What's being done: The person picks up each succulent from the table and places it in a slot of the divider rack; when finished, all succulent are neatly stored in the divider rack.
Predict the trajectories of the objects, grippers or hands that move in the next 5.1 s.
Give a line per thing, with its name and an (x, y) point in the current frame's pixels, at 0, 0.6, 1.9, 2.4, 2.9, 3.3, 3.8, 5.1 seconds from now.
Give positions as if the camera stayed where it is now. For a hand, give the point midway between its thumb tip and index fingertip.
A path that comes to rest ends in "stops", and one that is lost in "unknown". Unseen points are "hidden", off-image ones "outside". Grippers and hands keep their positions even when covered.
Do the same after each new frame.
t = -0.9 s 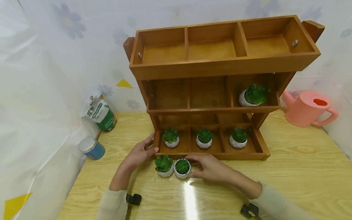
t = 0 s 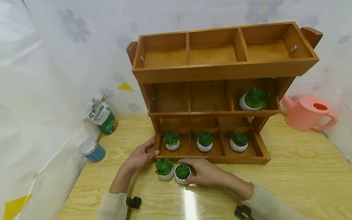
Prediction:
small dark green succulent in white pot: (183, 174) (185, 174) (206, 147) (217, 125) (221, 109) (217, 99) (211, 97) (209, 102)
right hand: (182, 172) (182, 173) (204, 146) (216, 124) (222, 108) (217, 97) (210, 95) (208, 101)

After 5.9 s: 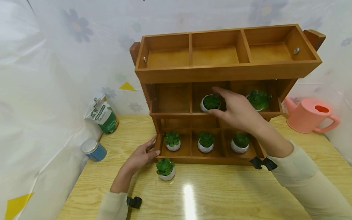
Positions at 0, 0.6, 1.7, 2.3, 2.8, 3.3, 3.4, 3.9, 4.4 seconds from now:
right hand: (212, 99) (213, 105) (180, 155) (177, 165) (175, 169) (171, 170) (170, 171) (165, 172) (166, 172)

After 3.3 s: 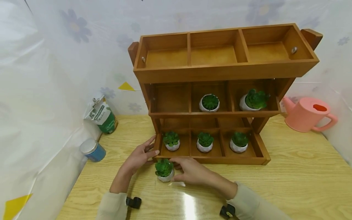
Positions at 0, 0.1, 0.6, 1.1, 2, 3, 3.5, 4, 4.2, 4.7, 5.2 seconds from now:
leafy light green succulent in white pot: (164, 170) (164, 172) (164, 172) (164, 172) (175, 158) (187, 131) (184, 117) (181, 107) (177, 104) (172, 99) (168, 100)
right hand: (170, 170) (169, 171) (164, 172) (165, 172) (175, 158) (189, 132) (186, 119) (182, 109) (180, 106) (174, 100) (169, 101)

